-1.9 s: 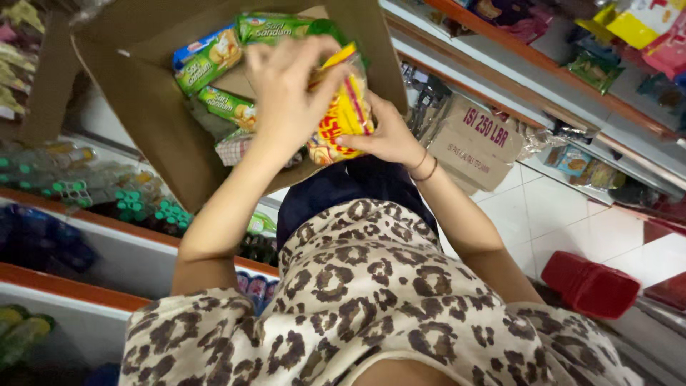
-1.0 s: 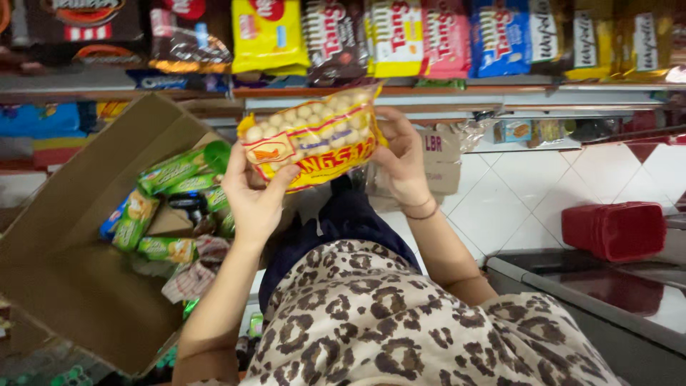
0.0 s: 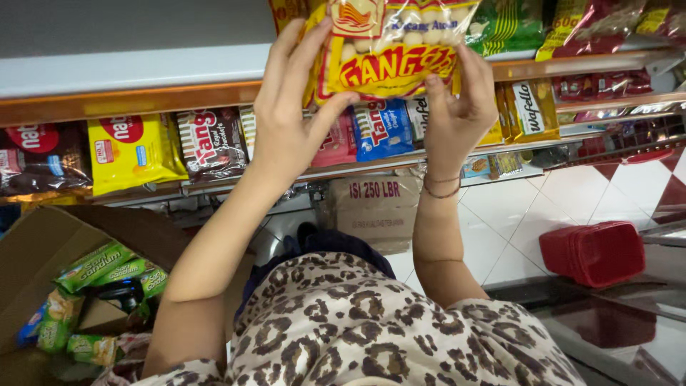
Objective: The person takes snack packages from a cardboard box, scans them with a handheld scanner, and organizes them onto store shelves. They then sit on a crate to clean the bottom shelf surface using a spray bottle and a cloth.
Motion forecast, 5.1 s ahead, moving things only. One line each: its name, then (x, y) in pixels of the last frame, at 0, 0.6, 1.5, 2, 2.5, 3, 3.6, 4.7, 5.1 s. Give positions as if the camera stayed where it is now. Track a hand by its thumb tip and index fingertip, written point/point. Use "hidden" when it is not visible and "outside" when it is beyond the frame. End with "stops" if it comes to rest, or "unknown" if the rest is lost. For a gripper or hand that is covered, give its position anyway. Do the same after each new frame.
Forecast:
yellow Gangsar peanut bag: (391, 45) (380, 23) (368, 30) (366, 47) hidden hidden hidden hidden hidden
green Potabee chip bag: hidden hidden hidden outside outside outside outside outside (61, 316)
red and white checkered cloth: (129, 356) (129, 356) (129, 356) (129, 356) (129, 356) (156, 344) (105, 308) (164, 307) (181, 306)
left hand: (353, 97)/(318, 33) (321, 67)/(327, 33) (314, 63)/(322, 25) (302, 171)/(297, 154) (142, 314)/(124, 308) (125, 375)/(122, 363) (70, 385)/(59, 362) outside (42, 355)/(46, 355)
right hand: (429, 75)/(461, 43) (400, 61)/(429, 38) (397, 52)/(426, 20) (373, 119)/(394, 103) (172, 260)/(160, 249) (102, 328)/(82, 327) (91, 319)/(64, 320) (40, 341)/(50, 333) (83, 311)/(93, 278)

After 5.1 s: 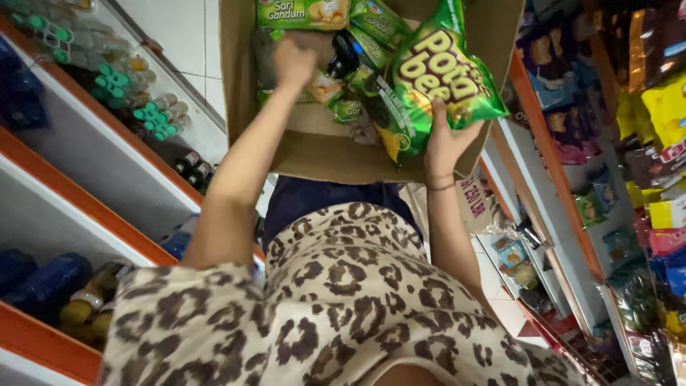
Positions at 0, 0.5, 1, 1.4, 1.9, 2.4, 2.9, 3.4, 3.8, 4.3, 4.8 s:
green Potabee chip bag: (431, 88) (451, 100) (497, 121) (520, 117) (568, 141) (631, 184) (563, 179) (547, 173) (536, 157) (528, 168) (531, 178)
olive green cloth: (268, 59) (278, 39) (483, 90) (574, 153) (617, 184) (530, 190) (432, 192) (520, 216) (531, 305) (517, 161) (494, 129)
left hand: (314, 50)/(308, 50) (285, 44)/(273, 44) (450, 157)/(461, 98) (514, 194)/(575, 170) (571, 207)/(616, 177) (506, 235)/(527, 200) (482, 207)/(457, 169) (522, 254)/(574, 254) (562, 317)/(594, 314) (513, 184)/(568, 168) (523, 161)/(538, 145)
right hand: (437, 102)/(470, 92) (462, 127)/(485, 113) (471, 145)/(495, 116) (572, 168)/(551, 129) (608, 168)/(583, 134) outside (682, 147)/(623, 117) (618, 142)/(570, 122) (556, 146)/(536, 126) (548, 153)/(520, 129) (558, 145)/(513, 128)

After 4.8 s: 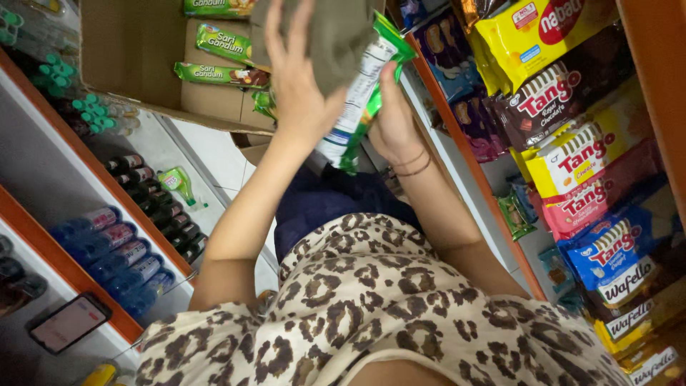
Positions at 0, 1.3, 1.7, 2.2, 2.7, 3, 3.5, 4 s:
green Potabee chip bag: (362, 91) (331, 24) (373, 105) (385, 165) (389, 142) (400, 106) (405, 113) (411, 120)
olive green cloth: (322, 38) (277, 88) (234, 72) stops
red and white checkered cloth: (289, 109) (289, 109) (289, 109) (320, 114) (301, 47) (319, 62) (362, 103) (332, 152)
left hand: (343, 63)/(333, 21) (230, 74)/(240, 31) (216, 71)/(243, 55) (295, 123)/(321, 97) (289, 47)/(306, 13) (301, 144)/(334, 103) (378, 161)/(407, 126) (350, 194)/(360, 188)
right hand: (395, 65)/(358, 55) (381, 47)/(371, 22) (424, 142)/(422, 111) (420, 212)/(422, 183) (435, 180)/(431, 151) (410, 142)/(381, 113) (421, 139)/(399, 115) (469, 138)/(441, 114)

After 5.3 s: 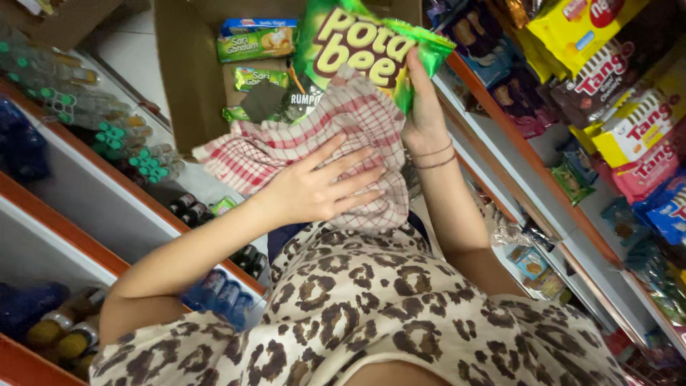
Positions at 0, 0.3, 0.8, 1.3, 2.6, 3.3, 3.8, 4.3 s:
green Potabee chip bag: (359, 59) (330, 35) (329, 80) (327, 114) (366, 82) (395, 114) (397, 95) (398, 76)
red and white checkered cloth: (322, 150) (279, 109) (281, 16) (346, 34) hidden (311, 134) stops
black handheld barcode scanner: (299, 67) (299, 67) (299, 67) (299, 67) (299, 67) (299, 67) (304, 72) (291, 47)
left hand: (350, 198)/(378, 188) (315, 146)/(340, 134) (327, 89)/(333, 25) (318, 60)/(312, 7) (305, 68)/(329, 59) (296, 93)/(284, 81) (308, 94)/(297, 81) (304, 93)/(297, 74)
right hand: (416, 52)/(388, 42) (380, 49)/(372, 30) (369, 78)/(356, 59) (381, 55)/(368, 43) (380, 108)/(394, 79) (396, 139)/(407, 129) (396, 121)/(411, 109) (398, 90)/(422, 84)

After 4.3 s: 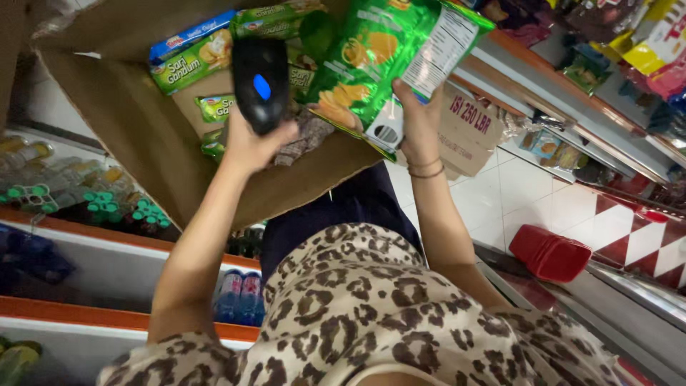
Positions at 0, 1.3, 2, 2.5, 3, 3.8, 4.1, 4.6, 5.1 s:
green Potabee chip bag: (391, 64) (414, 64) (447, 57) (556, 79) outside hidden hidden hidden hidden
black handheld barcode scanner: (260, 86) (274, 76) stops
left hand: (297, 129)/(279, 109) (287, 104)/(273, 90) (437, 207)/(429, 132) (565, 192)/(549, 101) outside unknown
right hand: (398, 84)/(421, 61) (401, 96)/(452, 72) (458, 228)/(477, 159) (615, 209)/outside outside unknown

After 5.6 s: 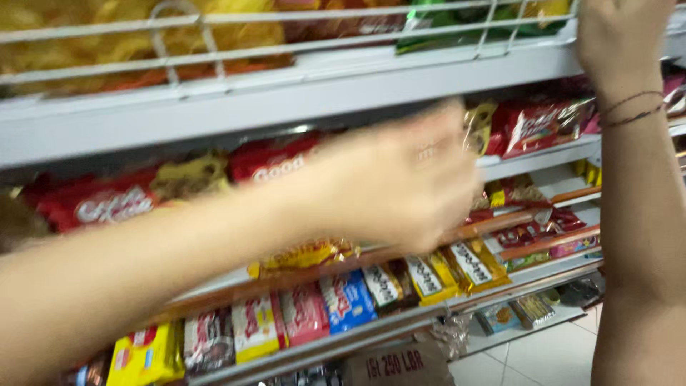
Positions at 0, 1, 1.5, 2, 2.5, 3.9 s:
left hand: (419, 194)/(420, 176) outside outside outside outside outside
right hand: outside/(596, 12) outside outside outside outside outside

